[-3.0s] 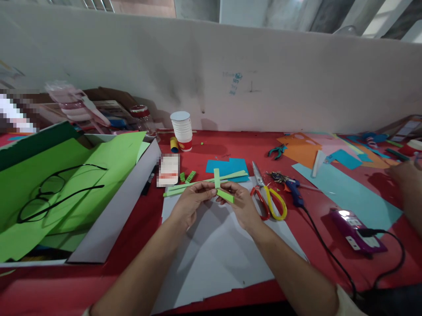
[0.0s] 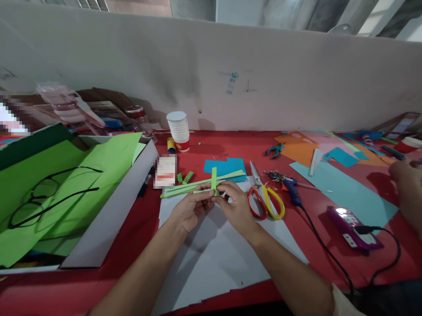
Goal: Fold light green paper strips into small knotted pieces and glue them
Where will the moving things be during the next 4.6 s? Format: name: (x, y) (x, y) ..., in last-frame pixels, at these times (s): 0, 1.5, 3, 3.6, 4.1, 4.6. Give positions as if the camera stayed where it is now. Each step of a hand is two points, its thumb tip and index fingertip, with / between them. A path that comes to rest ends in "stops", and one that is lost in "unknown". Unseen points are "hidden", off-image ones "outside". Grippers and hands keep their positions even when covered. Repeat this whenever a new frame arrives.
right hand: (213, 196)/(211, 191) (214, 191)/(208, 185) (219, 188)/(217, 188) (216, 190)/(214, 188) stops

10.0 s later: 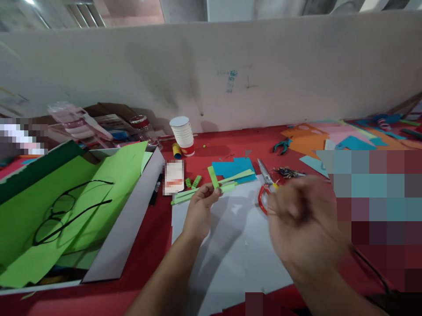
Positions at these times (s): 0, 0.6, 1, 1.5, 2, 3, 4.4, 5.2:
right hand: (287, 177)/(274, 170) (221, 194)/(219, 195) (228, 189)/(226, 188) (226, 192)/(226, 190) (225, 194)/(220, 187) (220, 198)/(219, 189) (225, 190)/(222, 188) (224, 192)/(221, 189)

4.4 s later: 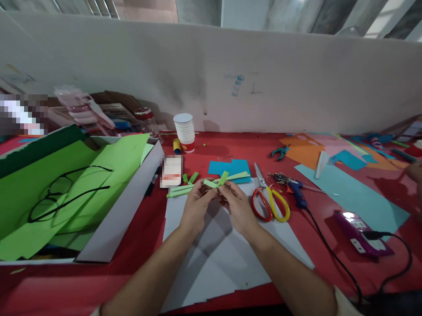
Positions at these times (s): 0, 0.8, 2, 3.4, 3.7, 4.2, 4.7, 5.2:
right hand: (221, 187)/(218, 184) (220, 188)/(217, 186) (220, 189)/(219, 187) (220, 192)/(214, 184) (219, 192)/(214, 196) (220, 188)/(216, 194) (220, 186)/(216, 187) (217, 193)/(216, 190)

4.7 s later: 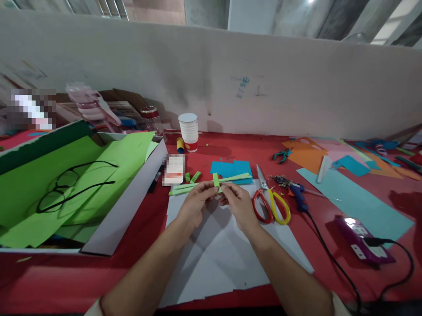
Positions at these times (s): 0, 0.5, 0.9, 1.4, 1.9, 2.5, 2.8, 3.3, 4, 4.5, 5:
right hand: (222, 187)/(218, 187) (219, 193)/(218, 190) (218, 196)/(218, 197) (219, 195)/(218, 189) (221, 194)/(219, 191) (221, 189)/(219, 184) (223, 188)/(219, 186) (221, 190)/(220, 188) (225, 189)/(226, 188) (222, 191)/(222, 188) (221, 193)/(219, 185)

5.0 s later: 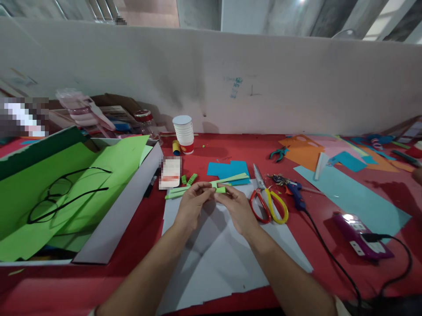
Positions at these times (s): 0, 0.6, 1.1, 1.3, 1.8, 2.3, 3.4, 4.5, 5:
folded light green paper strip piece: (218, 188) (216, 186) (215, 188) (215, 189) (213, 190) (213, 195) (212, 195) (213, 192) (210, 189)
left hand: (215, 189)/(211, 186) (215, 189)/(212, 183) (219, 194)/(219, 187) (218, 195)/(219, 187) (214, 190)/(216, 188) (214, 197)/(215, 197) (215, 198)/(214, 198) (215, 194)/(216, 190) (215, 191)/(215, 186)
right hand: (216, 194)/(214, 186) (218, 190)/(217, 187) (219, 192)/(217, 185) (218, 194)/(216, 185) (216, 197)/(216, 182) (218, 197)/(209, 195) (217, 199)/(209, 195) (215, 197)/(207, 191) (218, 190)/(214, 193)

